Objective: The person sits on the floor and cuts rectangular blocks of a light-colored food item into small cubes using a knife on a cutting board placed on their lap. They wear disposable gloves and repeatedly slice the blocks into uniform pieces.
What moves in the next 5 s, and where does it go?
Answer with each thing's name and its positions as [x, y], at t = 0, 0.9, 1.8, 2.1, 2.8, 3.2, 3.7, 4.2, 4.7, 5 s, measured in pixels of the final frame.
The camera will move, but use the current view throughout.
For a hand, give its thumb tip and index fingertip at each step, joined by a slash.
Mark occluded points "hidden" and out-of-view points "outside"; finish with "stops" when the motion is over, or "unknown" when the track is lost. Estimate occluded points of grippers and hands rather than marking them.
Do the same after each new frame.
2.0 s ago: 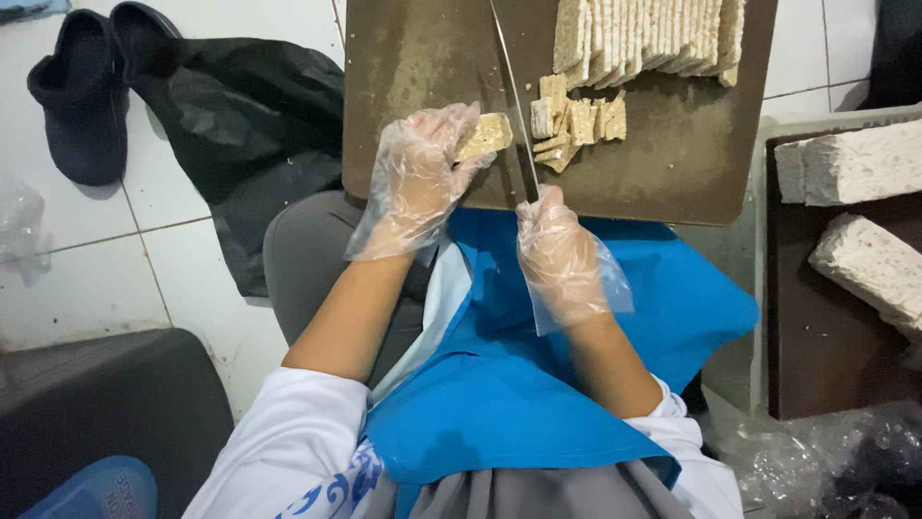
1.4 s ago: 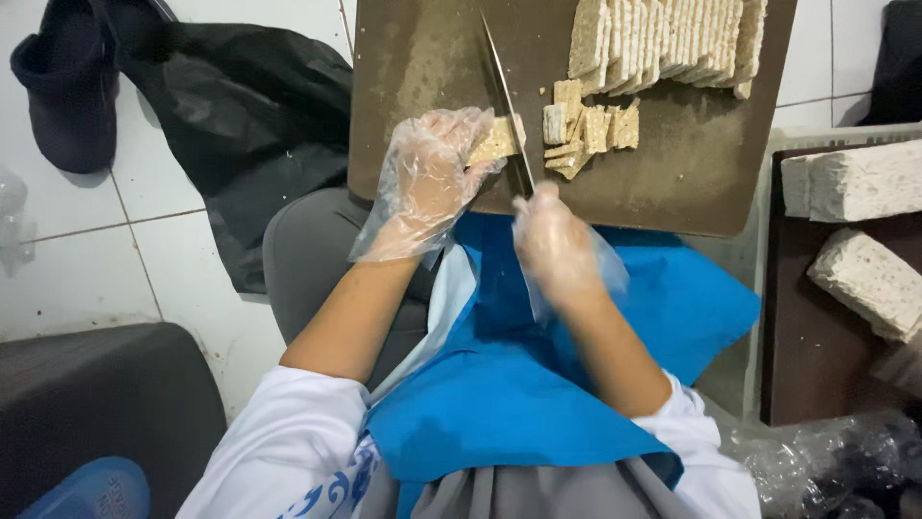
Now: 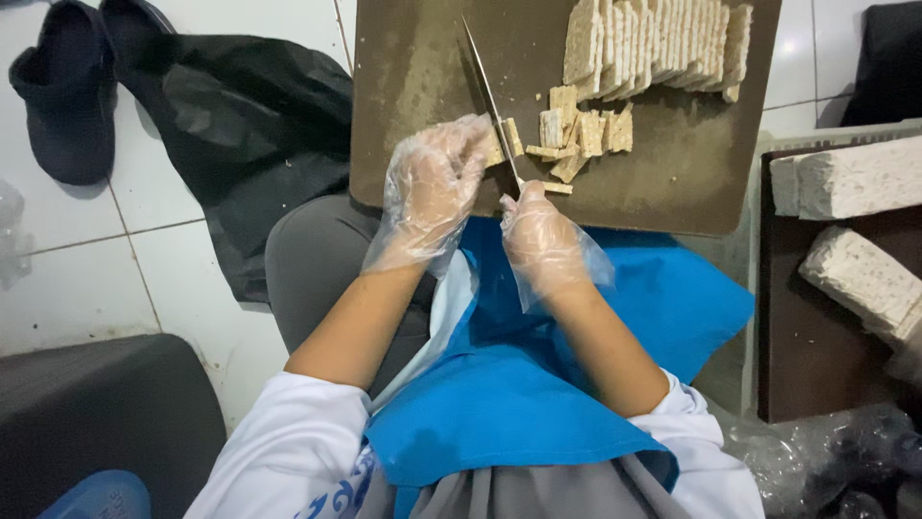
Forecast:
kitchen knife with white handle: [500, 130] [501, 131] [493, 142] [485, 129] [483, 131] [484, 148] [485, 148] [472, 131] [486, 165] [473, 149]
small stack of tempeh slices: [488, 144] [482, 145] [473, 147] [470, 147] [466, 147] stops
left hand: [483, 149]/[487, 120] [475, 141]/[475, 122] [466, 143]/[466, 124] [463, 143]/[463, 120] [457, 138]/[455, 128] [458, 146]/[460, 124] [458, 142]/[456, 137] stops
right hand: [509, 201]/[526, 204] [513, 202]/[530, 202] [507, 211]/[526, 215] [496, 192]/[517, 190] [496, 194]/[513, 194] [500, 220]/[513, 222] [497, 212]/[518, 218] [485, 195]/[507, 199] [501, 225]/[517, 229] [485, 215]/[508, 217]

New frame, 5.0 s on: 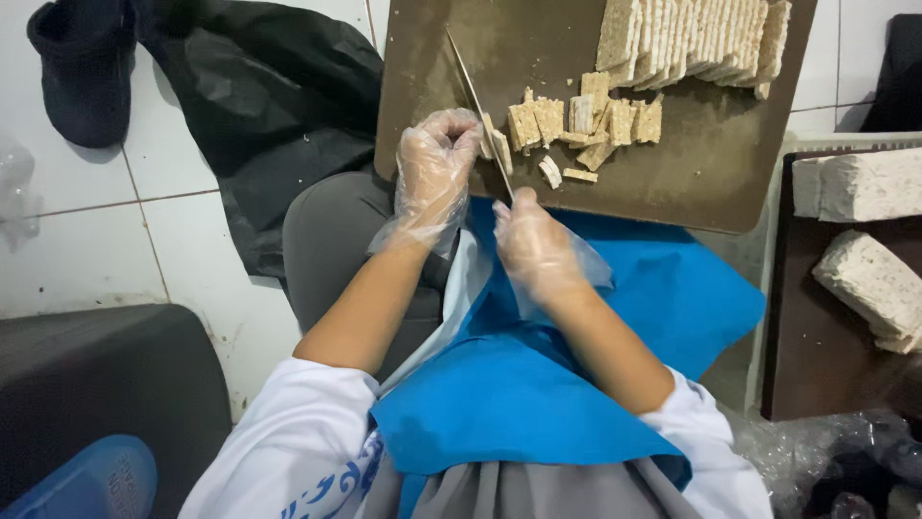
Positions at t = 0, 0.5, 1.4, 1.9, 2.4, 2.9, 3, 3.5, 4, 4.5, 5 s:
kitchen knife with white handle: [491, 141] [568, 103] [668, 95] [549, 140] [525, 136] [522, 130] [519, 131] [521, 131] [523, 133] [524, 136] [532, 127]
small stack of tempeh slices: [618, 36] [618, 36] [565, 33] outside [485, 116] stops
left hand: [476, 131]/[475, 127] [519, 100]/[508, 97] [574, 10]/[558, 10] outside [485, 144]/[486, 89] [478, 157]/[458, 67] [486, 154]/[464, 56] [496, 149]/[479, 77] [497, 151]/[474, 73] [487, 159]/[460, 74] [493, 142]/[482, 85]
right hand: [499, 208]/[521, 212] [570, 162]/[561, 174] [641, 139]/[627, 152] [549, 203]/[548, 209] [527, 192]/[534, 189] [524, 192]/[538, 191] [522, 194]/[536, 192] [522, 194]/[536, 193] [522, 203]/[534, 202] [523, 200]/[537, 204] [536, 203]/[549, 201]

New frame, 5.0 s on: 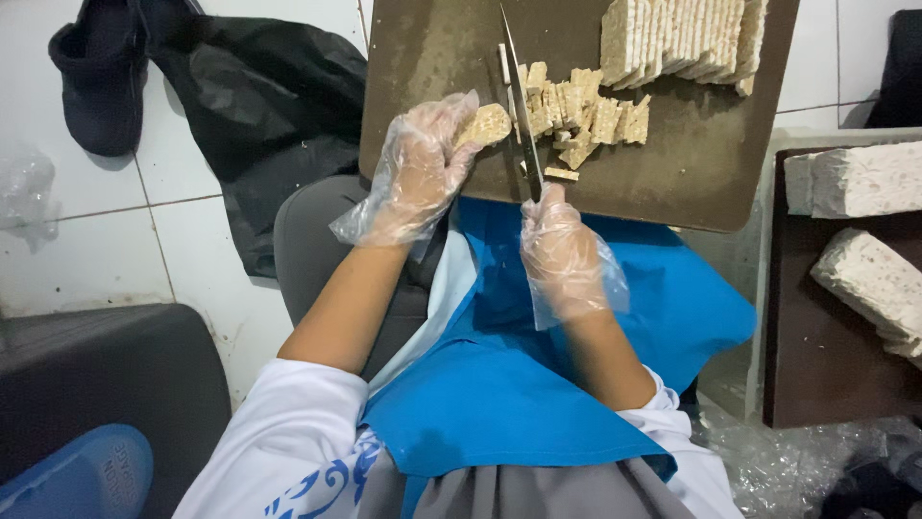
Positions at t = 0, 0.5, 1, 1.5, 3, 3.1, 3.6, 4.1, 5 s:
kitchen knife with white handle: [526, 133] [516, 150] [508, 124] [502, 116] [498, 124] [494, 135] [497, 121] [487, 120] [486, 140]
small stack of tempeh slices: [480, 128] [476, 133] [475, 132] [476, 131] [472, 136] [472, 137] [470, 136] [466, 140] [466, 144]
left hand: [484, 148]/[472, 92] [473, 150]/[474, 103] [477, 144]/[478, 100] [472, 140]/[478, 100] [466, 136]/[468, 112] [465, 137]/[470, 111] [461, 134]/[464, 111] [458, 132]/[461, 115] [461, 133]/[458, 120]
right hand: [530, 209]/[544, 206] [525, 218]/[545, 227] [514, 196]/[534, 197] [505, 180]/[525, 178] [505, 194]/[522, 195] [502, 202]/[520, 204] [503, 187]/[523, 192] [493, 181]/[512, 191] [498, 202]/[512, 206]

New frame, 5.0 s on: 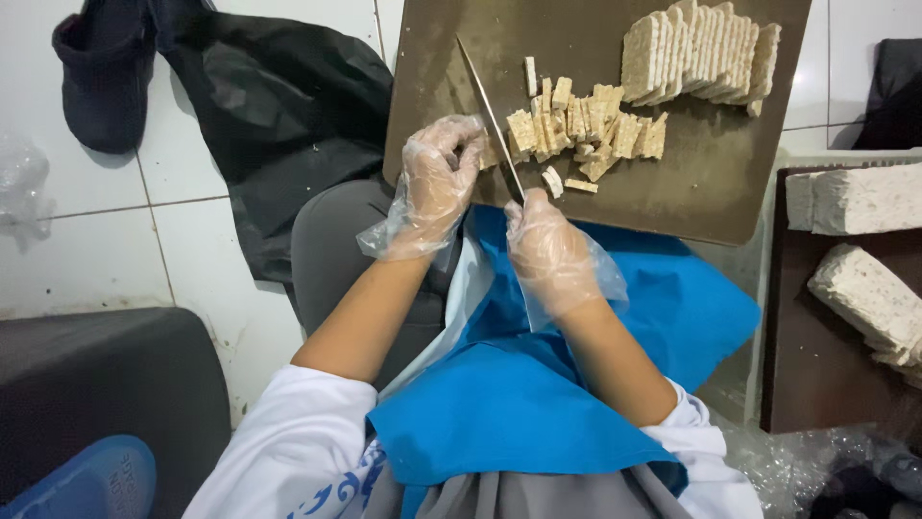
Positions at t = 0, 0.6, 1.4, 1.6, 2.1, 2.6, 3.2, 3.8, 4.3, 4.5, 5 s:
kitchen knife with white handle: [503, 147] [492, 132] [506, 142] [509, 147] [501, 138] [505, 158] [506, 152] [489, 130] [554, 120] [648, 115] [714, 130]
small stack of tempeh slices: [643, 58] [643, 58] [643, 58] [643, 58] [643, 58] [643, 58] [643, 58] [643, 58] [643, 58] [643, 58] [620, 62]
left hand: [482, 140]/[479, 127] [474, 138]/[475, 120] [484, 140]/[479, 130] [482, 142]/[481, 125] [486, 146]/[485, 130] [484, 143]/[480, 134] [476, 140]/[473, 133] [487, 147]/[475, 124] [529, 145]/[535, 102] [560, 102]/[564, 77] [644, 97]/outside
right hand: [513, 208]/[526, 213] [502, 196]/[518, 203] [511, 197]/[529, 203] [517, 209]/[533, 210] [504, 191]/[522, 196] [519, 223]/[533, 227] [514, 205]/[527, 209] [498, 194]/[512, 194] [553, 189]/[550, 174] [613, 192]/[632, 154] [661, 175]/[676, 154]

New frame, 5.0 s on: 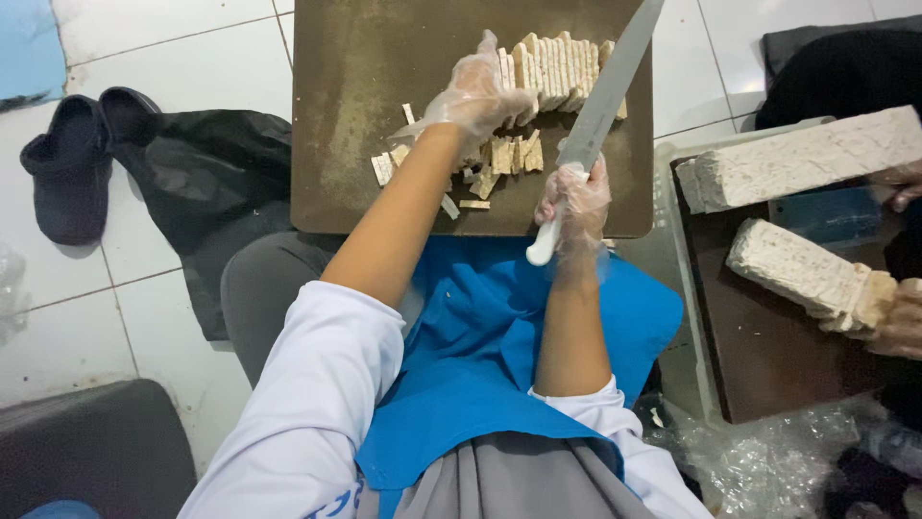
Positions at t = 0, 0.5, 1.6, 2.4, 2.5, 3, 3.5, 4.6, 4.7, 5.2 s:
kitchen knife with white handle: [595, 123] [435, 188] [446, 164] [448, 175] [441, 169] [445, 171] [441, 170] [429, 158] stops
small stack of tempeh slices: [503, 79] [359, 58] [398, 167] stops
left hand: [530, 105]/[483, 28] [361, 42]/[328, 28] [405, 183]/[393, 132] [412, 201]/[372, 133] [406, 197]/[379, 138] [406, 175]/[397, 144] [408, 180]/[399, 146] [400, 175]/[393, 150] [401, 177]/[394, 149] [392, 166]/[389, 150]
right hand: [560, 169]/[570, 148] [458, 246]/[454, 211] [460, 231]/[461, 198] [463, 238]/[466, 207] [461, 240]/[459, 209] [458, 228]/[479, 226] [456, 234]/[467, 234] [445, 216]/[465, 215] [447, 223]/[469, 224] [445, 212]/[465, 214]

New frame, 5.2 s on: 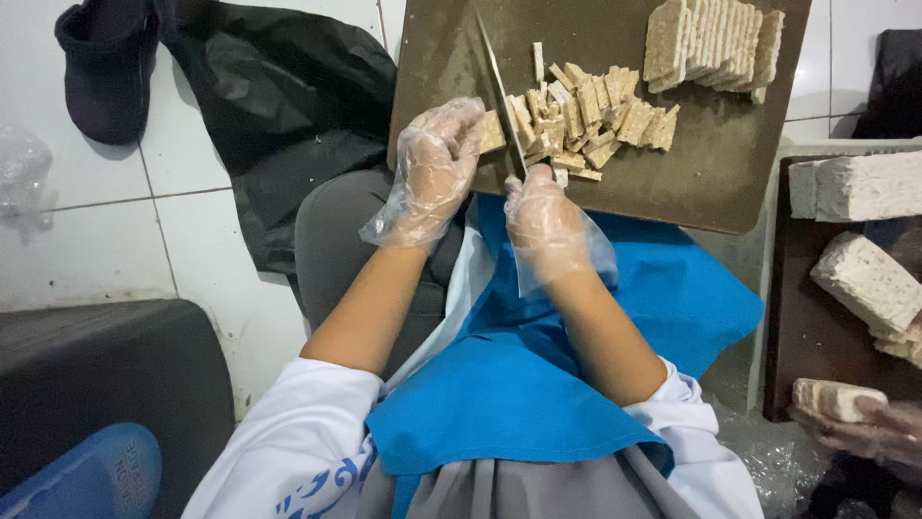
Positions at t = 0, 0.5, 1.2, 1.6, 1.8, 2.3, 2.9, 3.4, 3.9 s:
kitchen knife with white handle: [507, 123] [502, 120] [509, 140] [504, 126] [507, 130] [500, 125] [494, 129] [494, 139] [491, 126]
left hand: [479, 124]/[478, 105] [488, 139]/[486, 110] [481, 145]/[481, 112] [483, 141]/[481, 111] [484, 143]/[482, 114] [473, 135]/[473, 112] [478, 136]/[476, 111] [471, 135]/[469, 115] [467, 133]/[462, 121]
right hand: [514, 182]/[534, 189] [509, 190]/[526, 193] [516, 203]/[536, 210] [511, 185]/[530, 187] [514, 196]/[532, 199] [508, 183]/[526, 184] [501, 189]/[521, 195] [505, 201]/[522, 207] [503, 190]/[521, 197]

